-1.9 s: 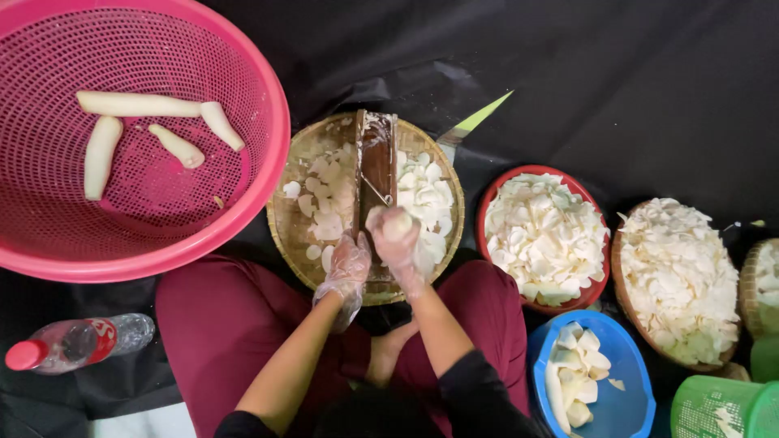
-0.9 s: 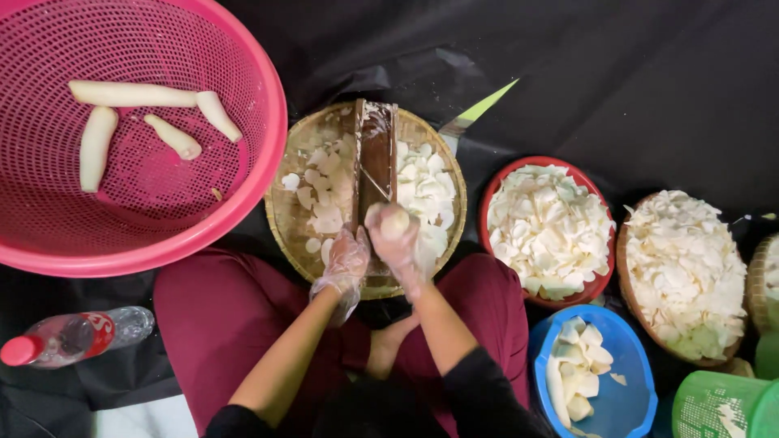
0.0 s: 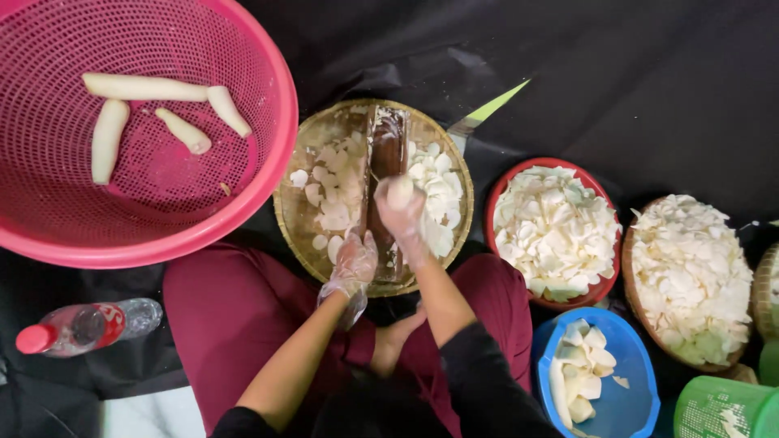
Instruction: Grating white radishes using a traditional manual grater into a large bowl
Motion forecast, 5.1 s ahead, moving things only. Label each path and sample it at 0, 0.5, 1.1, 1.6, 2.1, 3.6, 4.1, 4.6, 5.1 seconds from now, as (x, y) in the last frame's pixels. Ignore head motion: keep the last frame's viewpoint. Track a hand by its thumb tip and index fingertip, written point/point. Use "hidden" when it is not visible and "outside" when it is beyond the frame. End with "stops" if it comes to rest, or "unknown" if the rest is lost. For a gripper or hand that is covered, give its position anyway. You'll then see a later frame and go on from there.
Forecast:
peeled white radish piece: (399, 193) (386, 169) (398, 214) (388, 143) (399, 208) (382, 138) (397, 196) (385, 139) (398, 192)
right hand: (396, 176)/(399, 178) (363, 163)/(379, 157) (377, 206)/(411, 195) (370, 141)/(396, 137) (391, 192)/(403, 193) (381, 152)/(394, 152) (392, 183)/(402, 181) (369, 141)/(387, 133) (374, 195)/(380, 190)

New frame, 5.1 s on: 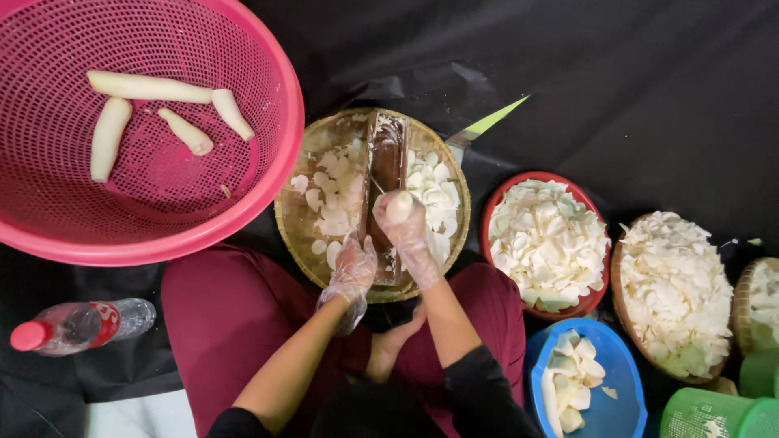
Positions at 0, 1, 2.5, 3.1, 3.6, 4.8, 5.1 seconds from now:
peeled white radish piece: (399, 208) (395, 222) (388, 157) (396, 229) (388, 134) (386, 157) (387, 239)
right hand: (375, 211)/(381, 206) (375, 213)/(383, 217) (378, 156)/(388, 149) (378, 218)/(389, 223) (382, 123)/(389, 130) (376, 148)/(384, 151) (375, 230)/(383, 235)

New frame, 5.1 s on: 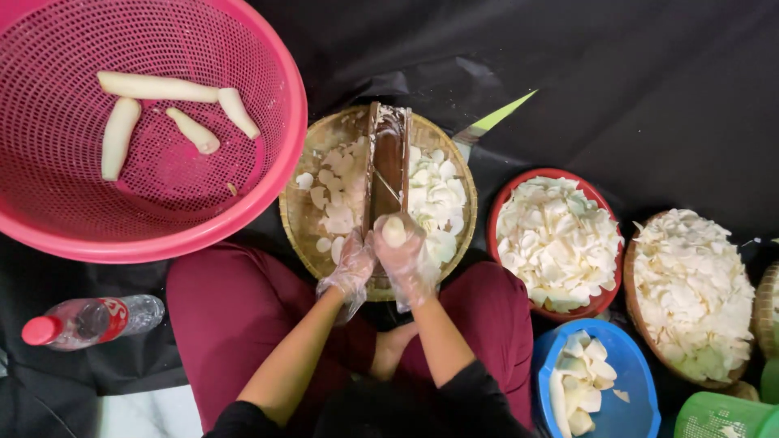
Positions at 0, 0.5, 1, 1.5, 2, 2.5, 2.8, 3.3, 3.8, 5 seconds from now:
peeled white radish piece: (393, 231) (383, 123) (391, 219) (379, 123) (383, 205) (380, 143) (387, 130) (384, 231) (375, 111) (374, 122)
left hand: (371, 232)/(369, 236) (367, 236)/(364, 239) (370, 230)/(367, 232) (365, 237)/(359, 234) (375, 234)/(365, 227) (354, 233)/(362, 230) (362, 252)/(365, 241) (377, 228)/(372, 218) (355, 219)/(355, 234) (367, 234)/(364, 230)
right hand: (381, 222)/(389, 226) (371, 117)/(382, 124) (376, 215)/(385, 220) (370, 138)/(382, 133) (371, 192)/(391, 190) (369, 152)/(382, 155) (376, 132)/(387, 136) (379, 217)/(384, 227) (366, 105)/(377, 117) (365, 123)/(377, 131)

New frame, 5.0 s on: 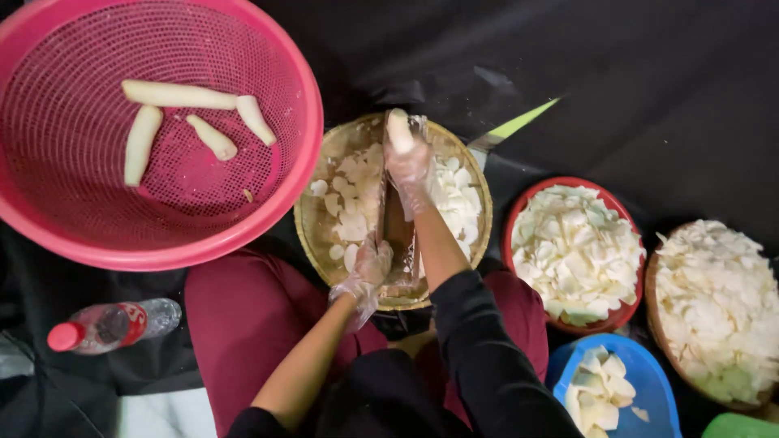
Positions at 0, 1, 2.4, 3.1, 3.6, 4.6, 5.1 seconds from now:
peeled white radish piece: (399, 133) (395, 122) (394, 214) (389, 138) (394, 226) (387, 204) (383, 138)
left hand: (389, 243)/(386, 239) (383, 238)/(376, 239) (382, 239)/(375, 235) (382, 236)/(374, 232) (379, 238)/(371, 233) (382, 238)/(377, 233) (377, 239)/(370, 244)
right hand: (390, 134)/(402, 142) (392, 126)/(400, 133) (386, 210)/(398, 206) (375, 171)/(390, 162) (378, 221)/(396, 214) (381, 202)/(391, 197) (380, 155)/(392, 151)

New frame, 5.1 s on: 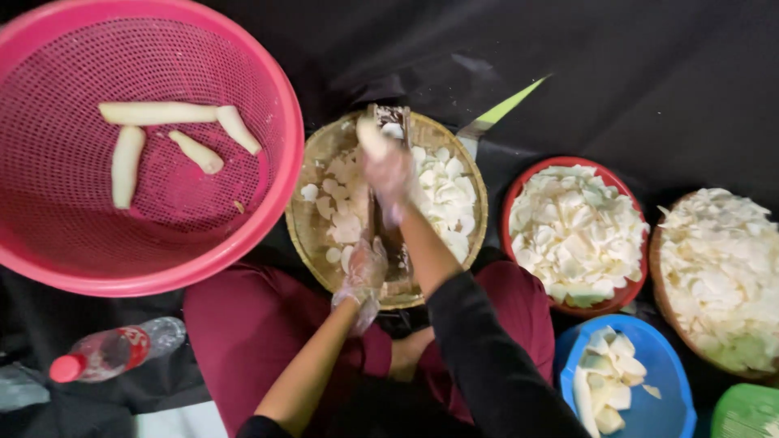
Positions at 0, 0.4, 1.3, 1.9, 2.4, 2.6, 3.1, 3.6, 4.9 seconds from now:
peeled white radish piece: (372, 140) (379, 172) (401, 252) (399, 239) (405, 238) (402, 244) (390, 236) (377, 148) (388, 180)
left hand: (377, 242)/(371, 246) (382, 240)/(374, 232) (381, 180)/(370, 171) (384, 132)/(381, 137) (345, 186)/(332, 183) (363, 210)/(358, 204) (384, 245)/(379, 258) (379, 244)/(373, 250) (383, 246)/(376, 238)
right hand: (372, 157)/(383, 152) (375, 178)/(387, 168) (384, 248)/(394, 245) (382, 245)/(391, 242) (388, 238)/(399, 238) (387, 242)/(395, 240) (377, 239)/(386, 235) (367, 159)/(378, 161) (378, 188)/(387, 180)

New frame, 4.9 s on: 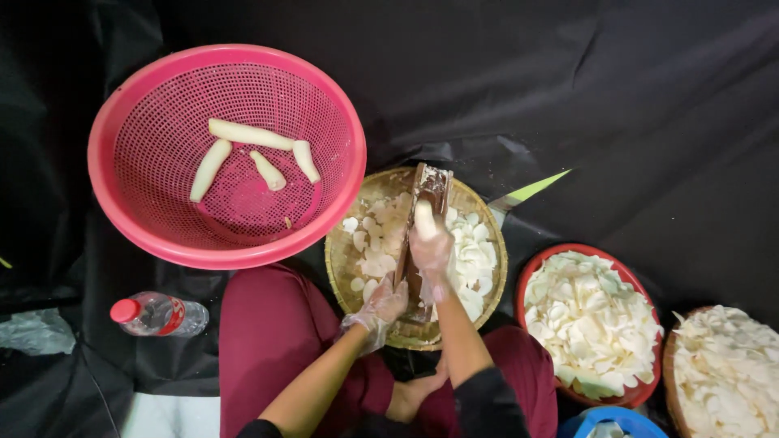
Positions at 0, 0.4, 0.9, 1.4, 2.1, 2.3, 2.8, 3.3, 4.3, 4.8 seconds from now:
peeled white radish piece: (425, 221) (416, 266) (418, 196) (415, 206) (411, 242) (421, 184) (413, 243) (419, 169) (409, 198) (402, 244)
right hand: (415, 226)/(424, 222) (403, 262)/(415, 259) (413, 197)/(423, 195) (408, 206)/(423, 205) (403, 237)/(414, 237) (413, 193)/(421, 194) (404, 239)/(416, 239) (418, 172)/(424, 176) (404, 198)/(412, 201) (397, 239)/(406, 240)

